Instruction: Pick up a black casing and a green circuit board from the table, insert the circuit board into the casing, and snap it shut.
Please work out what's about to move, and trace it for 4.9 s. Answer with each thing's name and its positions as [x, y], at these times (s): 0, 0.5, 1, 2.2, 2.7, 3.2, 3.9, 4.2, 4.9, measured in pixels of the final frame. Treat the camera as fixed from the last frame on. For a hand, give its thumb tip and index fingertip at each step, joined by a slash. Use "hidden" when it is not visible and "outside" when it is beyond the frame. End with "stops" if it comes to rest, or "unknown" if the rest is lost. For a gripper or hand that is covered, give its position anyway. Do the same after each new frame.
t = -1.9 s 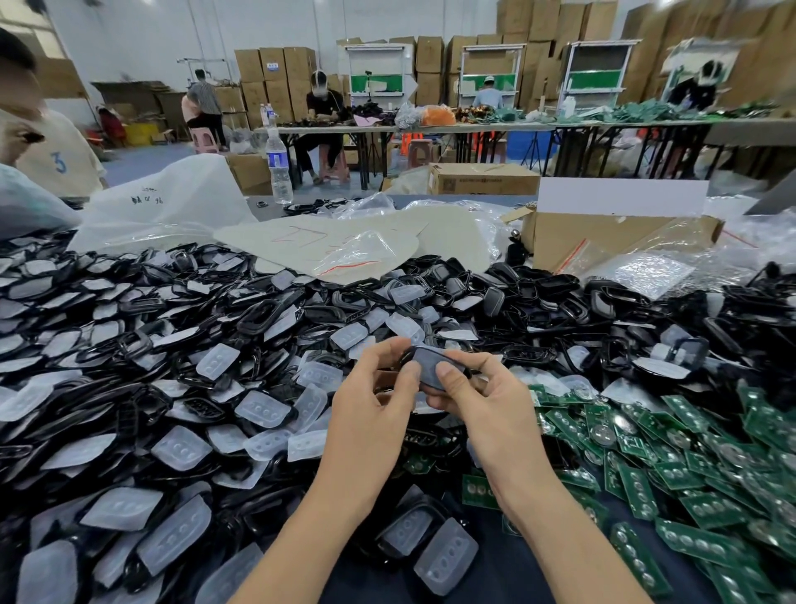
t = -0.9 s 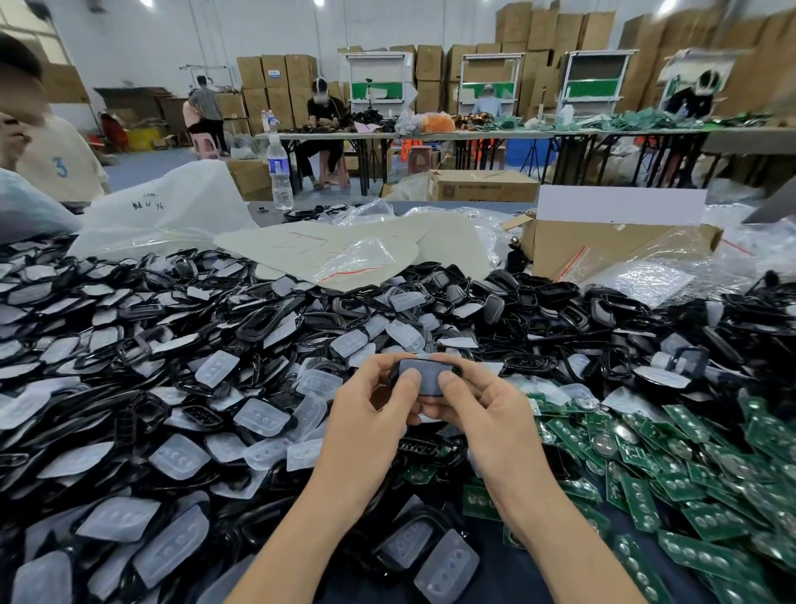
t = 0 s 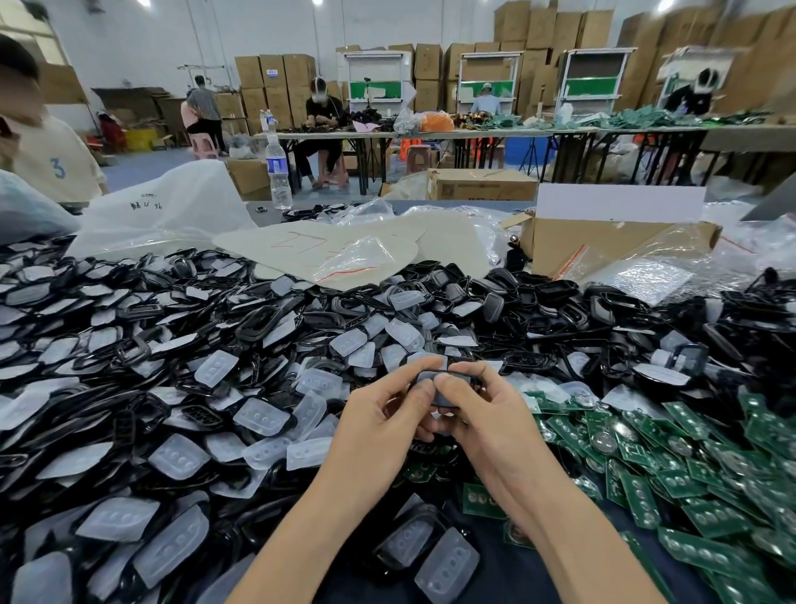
black key fob casing with grey pad: [444, 387] [427, 373] [426, 374] [426, 374] [425, 375] [413, 376] [430, 382] [440, 387] [420, 372]
left hand: [431, 386]/[448, 363] [413, 371]/[424, 365] [417, 372]/[420, 363] [412, 370]/[423, 360] [407, 374]/[429, 356] [405, 374]/[407, 363] [420, 384]/[433, 369] [424, 389]/[450, 366] [405, 373]/[418, 348]
right hand: [431, 380]/[439, 372] [433, 377]/[430, 355] [438, 376]/[422, 360] [443, 371]/[426, 357] [436, 373]/[427, 354] [428, 371]/[412, 363] [422, 375]/[426, 370] [416, 379]/[428, 372] [435, 371]/[423, 354]

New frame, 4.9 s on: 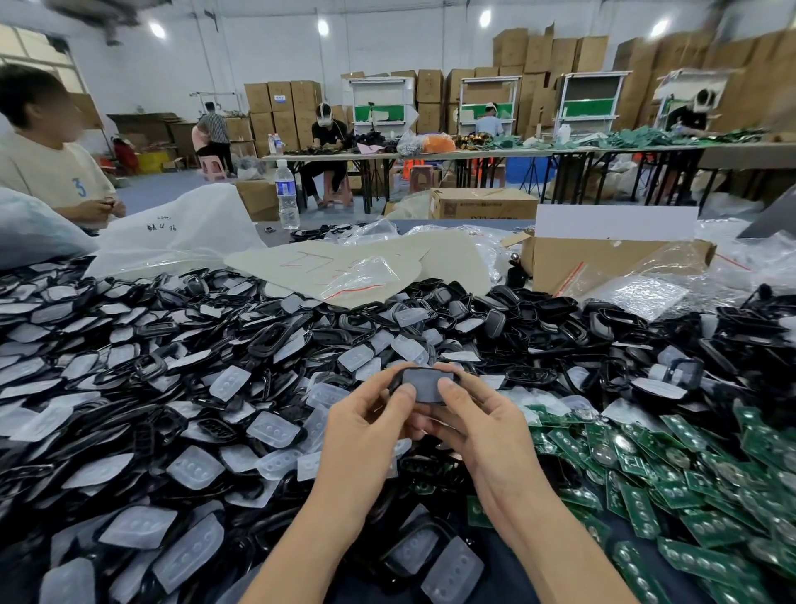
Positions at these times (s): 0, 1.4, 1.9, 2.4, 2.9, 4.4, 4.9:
black key fob casing with grey pad: [424, 385] [425, 409] hidden hidden hidden hidden hidden
black casing half with grey button pad: hidden hidden hidden hidden hidden [153, 280] [347, 358]
left hand: [410, 387]/[422, 362] [410, 402]/[419, 392] [320, 428]/[329, 424] [196, 347]/[206, 351] [85, 345]/[77, 369] [152, 279]/[151, 283] [342, 356]/[340, 348]
right hand: [438, 384]/[427, 368] [443, 407]/[436, 392] [406, 404]/[385, 395] [254, 330]/[245, 317] [187, 289]/[178, 280] [182, 278]/[176, 272] [367, 356]/[338, 361]

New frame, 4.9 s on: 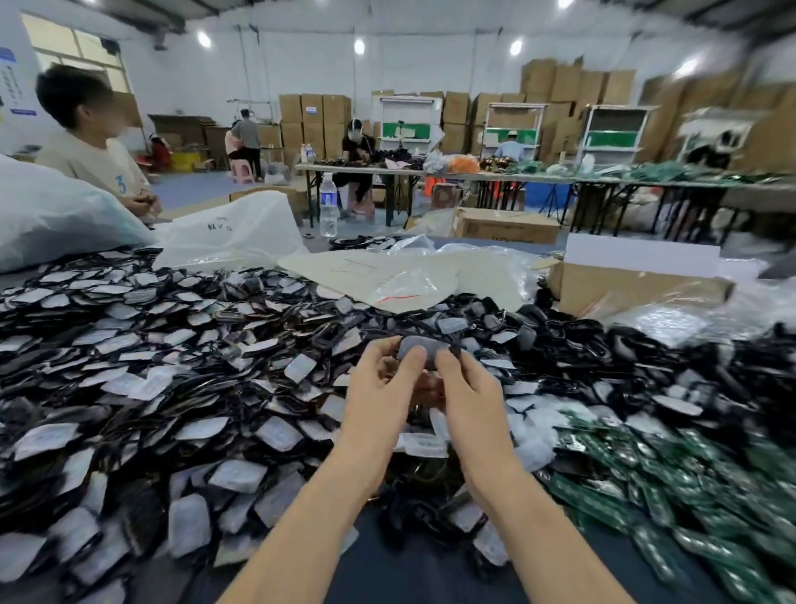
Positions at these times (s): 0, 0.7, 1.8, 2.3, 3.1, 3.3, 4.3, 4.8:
black casing half with grey button pad: [422, 351] [497, 396] [523, 407] hidden hidden hidden hidden hidden
green circuit board: hidden hidden hidden hidden hidden hidden [461, 363] [503, 388]
left hand: [419, 349]/[414, 343] [494, 393]/[509, 386] [498, 403]/[519, 381] [469, 443]/[469, 445] [596, 512]/[586, 469] [620, 504]/[608, 470] [461, 360]/[468, 370] [507, 398]/[513, 377]
right hand: [439, 351]/[415, 353] [505, 390]/[493, 381] [505, 393]/[505, 387] [521, 400]/[510, 386] [667, 412]/[662, 384] [668, 404]/[663, 378] [581, 381]/[571, 371] [585, 368]/[578, 355]

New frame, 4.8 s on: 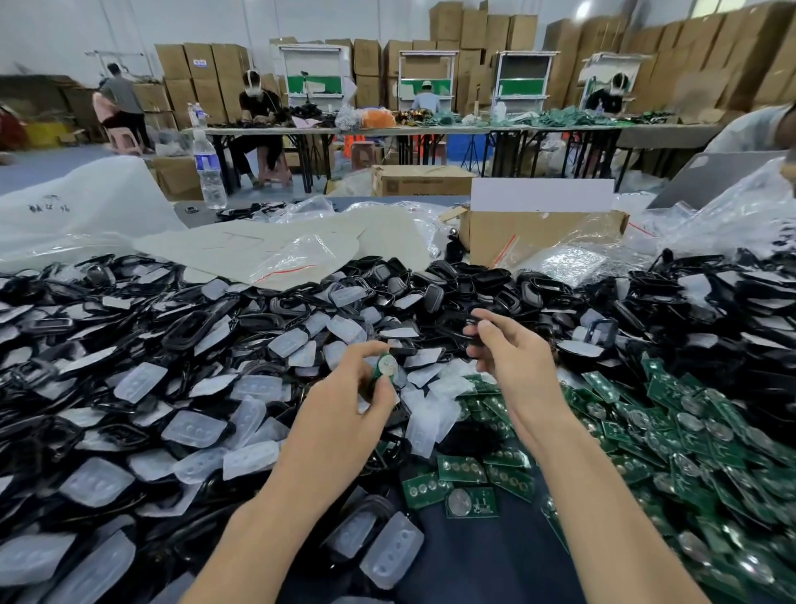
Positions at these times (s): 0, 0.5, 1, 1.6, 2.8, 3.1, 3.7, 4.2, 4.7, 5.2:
green circuit board: [383, 369] [345, 351] [347, 322] [318, 311] [357, 349] [369, 343] [375, 350] stops
plain black casing half: hidden hidden hidden hidden [437, 332] [425, 349] [394, 331] [382, 339] [378, 344] [375, 348]
left hand: [390, 378]/[394, 353] [355, 352]/[349, 346] [360, 320]/[354, 314] [326, 301]/[325, 299] [340, 342]/[366, 328] [353, 337]/[354, 317] [360, 343]/[358, 336] stops
right hand: [482, 325]/[472, 312] [461, 338]/[451, 320] [471, 316]/[461, 298] [424, 308]/[427, 295] [424, 325]/[410, 316] [408, 342]/[399, 334] [396, 354]/[383, 332] [385, 357]/[370, 335] [381, 359]/[367, 342] [379, 352]/[362, 347]

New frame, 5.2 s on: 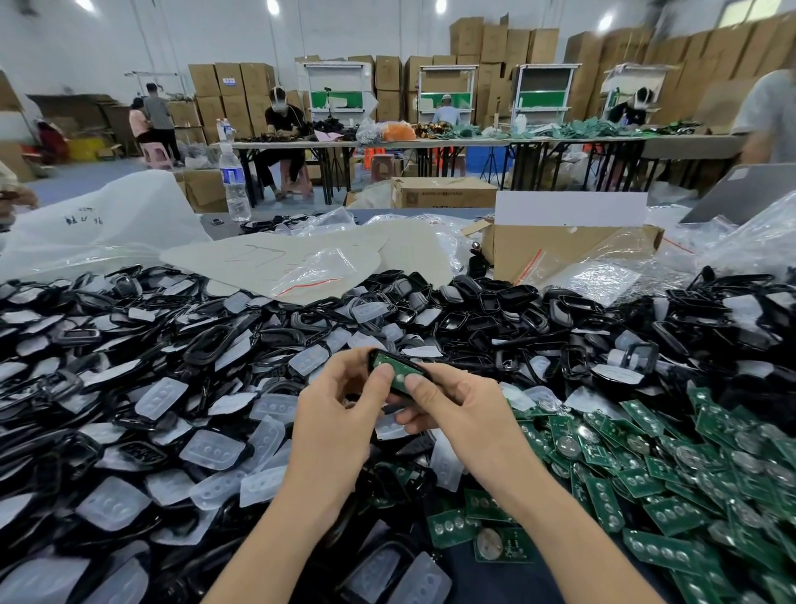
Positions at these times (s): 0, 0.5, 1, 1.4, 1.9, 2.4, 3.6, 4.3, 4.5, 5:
black casing half with grey button pad: hidden hidden hidden outside outside outside [443, 384] [429, 385] [431, 378] [424, 380]
green circuit board: [399, 374] [397, 374] [389, 369] [323, 385] [271, 512] [320, 588] [362, 371] [368, 374] [378, 374] [385, 378]
plain black casing half: [400, 371] [398, 371] [390, 366] [325, 383] [271, 512] [320, 588] [362, 371] [367, 374] [378, 374] [385, 377]
left hand: [384, 366]/[389, 357] [382, 365]/[384, 364] [371, 361]/[373, 354] [319, 377]/[328, 374] [264, 501]/[285, 458] [323, 555]/[356, 539] [362, 359]/[372, 355] [375, 379]/[376, 358] [384, 379]/[388, 364] [388, 385]/[396, 355]
right hand: [405, 375]/[388, 370] [412, 373]/[392, 382] [398, 374]/[376, 379] [367, 399]/[354, 381] outside outside [417, 391]/[412, 379] [419, 383]/[404, 377] [421, 377]/[408, 371] [418, 379]/[412, 355]

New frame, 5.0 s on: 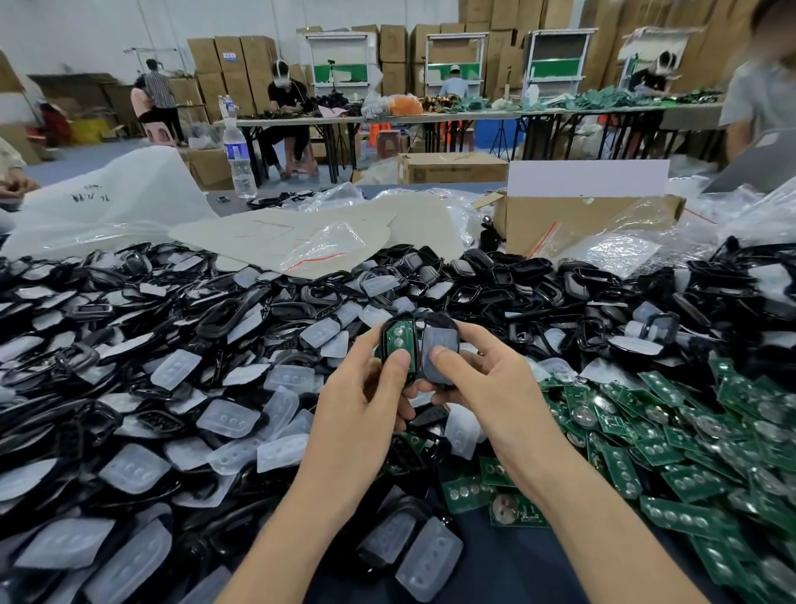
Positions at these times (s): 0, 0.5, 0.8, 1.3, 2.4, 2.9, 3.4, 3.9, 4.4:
black casing half with grey button pad: [439, 349] [437, 347] [433, 350] [453, 337] [428, 359] [427, 362] [426, 362] [424, 359] [415, 355]
plain black casing half: [399, 346] [398, 345] [396, 346] [395, 362] [393, 354] [394, 357] [395, 357] [400, 355] [407, 352]
left hand: [402, 355]/[410, 325] [398, 352]/[410, 323] [400, 352]/[410, 323] [402, 363]/[417, 339] [401, 359]/[396, 321] [408, 367]/[400, 323] [409, 365]/[401, 323] [414, 373]/[400, 320] [410, 373]/[410, 311]
right hand: [432, 349]/[426, 324] [432, 349]/[424, 320] [429, 349]/[420, 322] [444, 338]/[437, 317] [421, 356]/[416, 331] [421, 360]/[410, 342] [421, 358]/[409, 338] [418, 364]/[402, 347] [411, 364]/[405, 327]

